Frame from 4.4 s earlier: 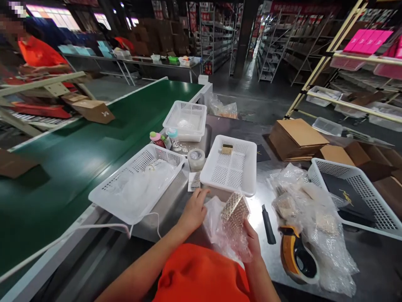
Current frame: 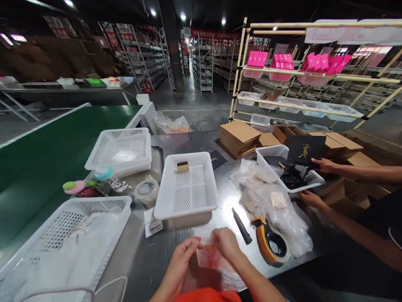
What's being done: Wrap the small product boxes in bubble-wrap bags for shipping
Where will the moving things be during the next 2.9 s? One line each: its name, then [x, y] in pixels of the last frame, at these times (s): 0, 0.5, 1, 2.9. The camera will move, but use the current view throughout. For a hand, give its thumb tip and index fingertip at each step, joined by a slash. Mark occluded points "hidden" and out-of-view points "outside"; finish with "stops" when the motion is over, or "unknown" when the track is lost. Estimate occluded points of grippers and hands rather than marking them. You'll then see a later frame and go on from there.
left hand: [200, 240]/[200, 250] [148, 229]/[149, 234] [81, 230]/[85, 230] [166, 252]/[184, 230]

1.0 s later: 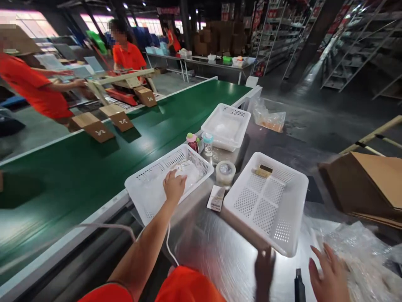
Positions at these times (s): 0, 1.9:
left hand: [186, 178]/[187, 179] outside/[265, 287]
right hand: [306, 254]/[304, 241] [281, 257]/[274, 257]

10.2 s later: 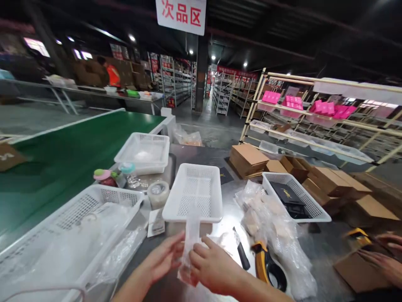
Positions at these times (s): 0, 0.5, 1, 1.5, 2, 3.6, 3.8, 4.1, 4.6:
small gold product box: [188, 273] [199, 250] [190, 274] [208, 244] [184, 253] [215, 225] [198, 243] [189, 258] [194, 261]
clear bubble-wrap bag: [193, 239] [195, 234] [182, 248] [184, 239] [183, 240] [194, 255] [190, 262] [185, 258] [190, 269]
left hand: [186, 234]/[189, 241] [184, 228]/[186, 226] [181, 230]/[181, 236] [176, 228]/[172, 225] [163, 242]/[158, 241] [176, 238]/[172, 241] unknown
right hand: [190, 274]/[192, 270] [196, 262]/[195, 254] [196, 272]/[191, 270] [216, 247]/[205, 238] [187, 260]/[184, 248] [219, 228]/[208, 227] [199, 244]/[200, 236] [199, 271]/[197, 250] [200, 255]/[197, 255]

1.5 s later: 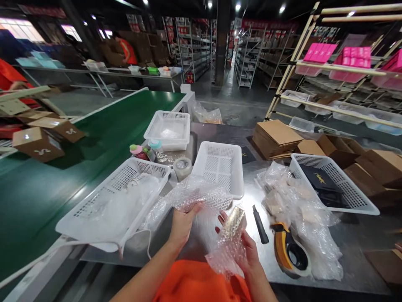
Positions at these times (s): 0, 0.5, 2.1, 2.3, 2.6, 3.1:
small gold product box: [233, 222] [210, 226] [242, 206] [223, 219] [215, 230] [220, 234]
clear bubble-wrap bag: [210, 214] [209, 214] [220, 229] [216, 234] [211, 229] [216, 240]
left hand: [202, 203]/[198, 199] [191, 211]/[187, 210] [203, 210]/[199, 213] unknown
right hand: [242, 227]/[230, 215] [214, 233]/[210, 222] [246, 210]/[234, 208] [225, 221]/[224, 213] [224, 242]/[223, 225] [225, 230]/[223, 229]

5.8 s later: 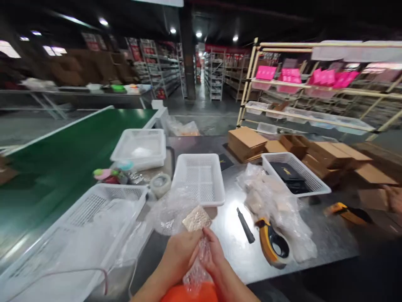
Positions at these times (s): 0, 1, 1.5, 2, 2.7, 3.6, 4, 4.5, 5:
small gold product box: [197, 221] [198, 222] [197, 227] [201, 226] [196, 221] [190, 232] [186, 237] [181, 249] [202, 216]
clear bubble-wrap bag: [185, 226] [186, 231] [192, 238] [194, 229] [186, 224] [186, 234] [180, 241] [180, 237] [184, 237]
left hand: [194, 241]/[201, 240] [173, 236]/[178, 233] [181, 239]/[187, 234] [180, 228]/[185, 229] [180, 231]/[186, 227] [166, 225]/[161, 232] [156, 227]/[153, 229] [169, 215]/[168, 225] [172, 227]/[172, 237]
right hand: [201, 225]/[196, 229] [199, 224]/[202, 211] [201, 223]/[204, 217] [198, 233]/[205, 219] [195, 225]/[194, 219] unknown

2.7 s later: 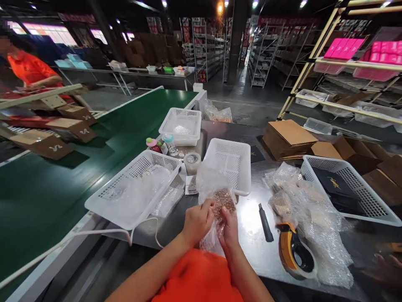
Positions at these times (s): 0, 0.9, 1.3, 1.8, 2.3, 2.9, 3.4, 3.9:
small gold product box: [223, 204] [216, 211] [213, 215] [207, 223] [229, 202] [226, 209] [216, 212] [213, 214]
clear bubble-wrap bag: [214, 204] [212, 212] [206, 216] [207, 212] [211, 214] [213, 222] [205, 221] [200, 205]
left hand: [209, 208]/[214, 206] [197, 198]/[192, 202] [187, 197]/[186, 197] [200, 191]/[198, 199] [202, 202]/[201, 210] [200, 206]/[205, 195] [195, 204]/[199, 204] [202, 202]/[205, 202]

